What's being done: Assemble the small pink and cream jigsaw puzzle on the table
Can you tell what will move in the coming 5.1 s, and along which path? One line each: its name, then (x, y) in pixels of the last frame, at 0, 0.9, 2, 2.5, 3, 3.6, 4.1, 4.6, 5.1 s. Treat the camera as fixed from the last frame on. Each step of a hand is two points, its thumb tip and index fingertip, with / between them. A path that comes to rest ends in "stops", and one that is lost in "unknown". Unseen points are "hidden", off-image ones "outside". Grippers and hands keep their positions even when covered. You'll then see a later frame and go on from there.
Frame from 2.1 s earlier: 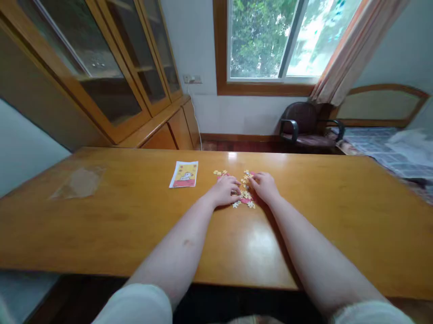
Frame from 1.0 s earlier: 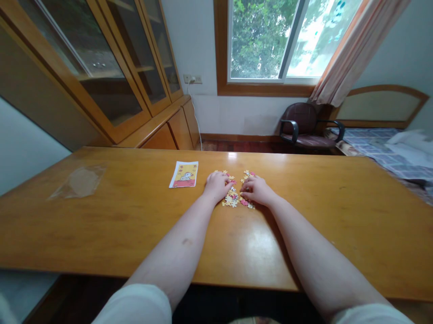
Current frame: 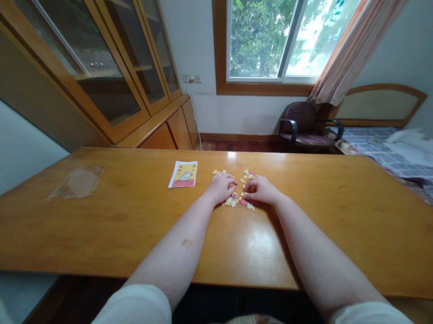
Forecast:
left hand: (235, 187)/(237, 187) (239, 188)/(241, 189) (241, 187)/(240, 186) (223, 180)/(221, 182) (229, 184)/(231, 186) (229, 180)/(232, 181) (232, 182)/(234, 182) (240, 195)/(245, 189) (239, 195)/(242, 194)
right hand: (243, 196)/(246, 194) (240, 186)/(242, 187) (240, 186)/(241, 187) (251, 180)/(252, 181) (244, 190)/(243, 190) (242, 194)/(241, 192) (240, 193)/(243, 192) (244, 183)/(246, 183) (247, 180)/(246, 176)

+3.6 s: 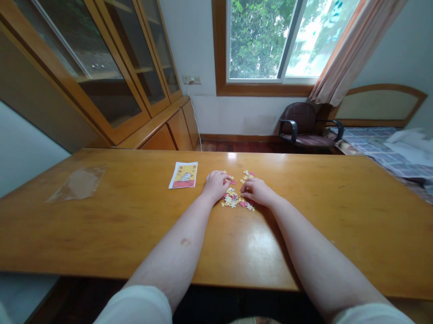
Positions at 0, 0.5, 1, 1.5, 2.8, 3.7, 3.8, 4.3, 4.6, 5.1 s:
left hand: (229, 181)/(232, 181) (232, 182)/(234, 183) (240, 195)/(245, 189) (239, 196)/(242, 195) (225, 183)/(230, 185) (230, 195)/(238, 193) (231, 194)/(238, 192) (236, 191)/(239, 186) (236, 190)/(239, 185) (231, 187)/(234, 187)
right hand: (242, 195)/(241, 193) (240, 194)/(243, 193) (244, 184)/(246, 184) (247, 180)/(246, 177) (240, 188)/(237, 185) (240, 187)/(236, 185) (241, 186)/(237, 185) (239, 188)/(239, 189) (243, 184)/(243, 186) (251, 180)/(253, 176)

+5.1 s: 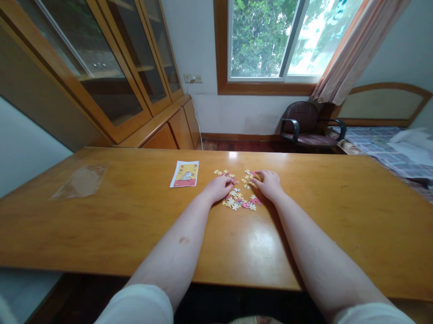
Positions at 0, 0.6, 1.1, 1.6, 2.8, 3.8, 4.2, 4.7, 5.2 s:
left hand: (232, 186)/(235, 186) (230, 195)/(236, 191) (232, 185)/(232, 189) (230, 184)/(235, 183) (227, 187)/(234, 192) (228, 187)/(236, 193) (230, 187)/(238, 192) (230, 188)/(238, 192) (226, 189)/(229, 194)
right hand: (252, 179)/(254, 175) (245, 186)/(242, 182) (247, 182)/(245, 181) (244, 191)/(238, 189) (248, 192)/(240, 193) (244, 191)/(239, 190) (245, 189)/(240, 189) (246, 187)/(241, 188) (247, 186)/(242, 186)

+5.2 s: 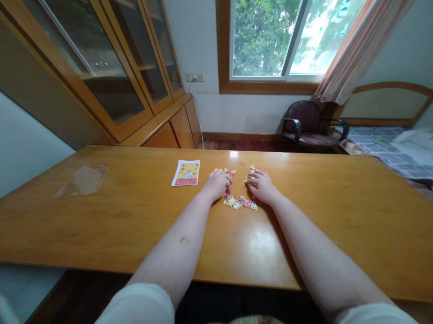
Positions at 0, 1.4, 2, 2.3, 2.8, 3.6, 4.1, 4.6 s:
left hand: (227, 188)/(230, 193) (234, 186)/(233, 186) (229, 183)/(233, 185) (228, 183)/(234, 186) (226, 181)/(232, 183) (234, 194)/(236, 194) (235, 198)/(236, 195) (230, 184)/(234, 186)
right hand: (248, 186)/(244, 185) (243, 192)/(238, 190) (242, 196)/(236, 191) (242, 195)/(236, 191) (239, 197)/(235, 189) (244, 184)/(243, 184) stops

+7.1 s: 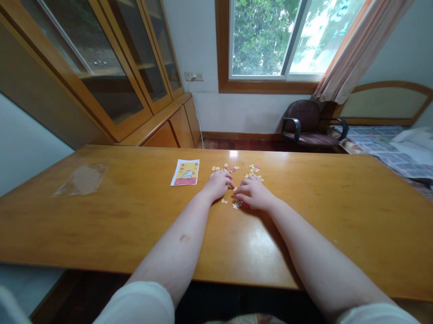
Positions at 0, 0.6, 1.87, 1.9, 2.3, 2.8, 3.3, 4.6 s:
right hand: (235, 196)/(233, 195) (237, 193)/(235, 191) (248, 186)/(244, 187) (248, 186)/(243, 187) (239, 201)/(238, 199) (248, 184)/(248, 182) (243, 190)/(244, 192) (244, 204)/(245, 201)

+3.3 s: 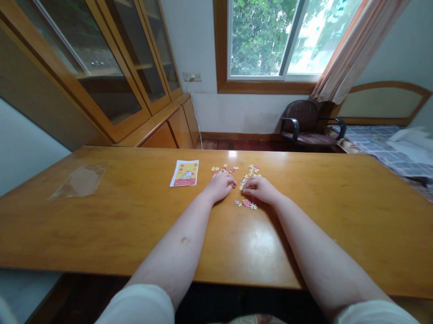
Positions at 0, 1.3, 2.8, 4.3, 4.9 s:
right hand: (242, 190)/(243, 192) (243, 204)/(245, 201) (243, 187)/(244, 188) (251, 192)/(254, 193) (248, 192)/(247, 192)

